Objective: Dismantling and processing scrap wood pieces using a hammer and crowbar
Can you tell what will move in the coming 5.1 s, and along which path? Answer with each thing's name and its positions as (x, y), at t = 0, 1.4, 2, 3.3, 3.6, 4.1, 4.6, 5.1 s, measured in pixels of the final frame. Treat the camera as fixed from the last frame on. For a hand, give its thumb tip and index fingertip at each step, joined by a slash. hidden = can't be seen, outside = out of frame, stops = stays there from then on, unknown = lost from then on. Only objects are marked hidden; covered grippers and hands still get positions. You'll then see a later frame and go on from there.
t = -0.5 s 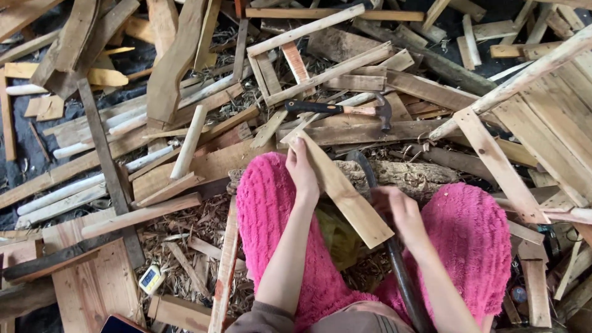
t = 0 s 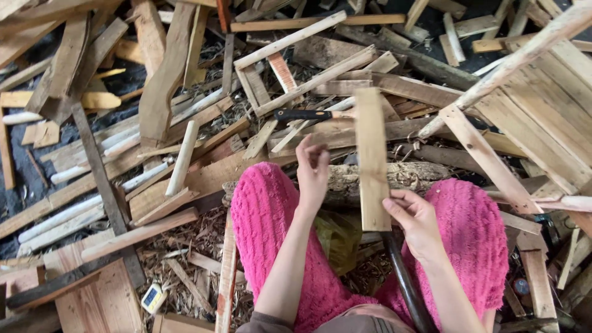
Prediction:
short flat wooden plank: (372, 159) (343, 163) (343, 161) (345, 163) (343, 167) (338, 162) stops
long dark hooked blade tool (billhook): (393, 252) (400, 210) (383, 221) (384, 220) (384, 226) (377, 223) (386, 222) (374, 227)
left hand: (327, 152)/(318, 137) (337, 159)/(330, 162) (335, 162)/(333, 161) (334, 159)/(329, 166) (333, 161)/(326, 168) (326, 157)/(320, 159) (327, 153)/(320, 163) (327, 153)/(321, 157)
right hand: (383, 203)/(385, 194) (387, 208)/(381, 193) (376, 225)/(371, 217) (375, 219)/(374, 203) (372, 219)/(373, 206) (369, 215)/(373, 207) (373, 210)/(374, 196) (363, 212)/(363, 206)

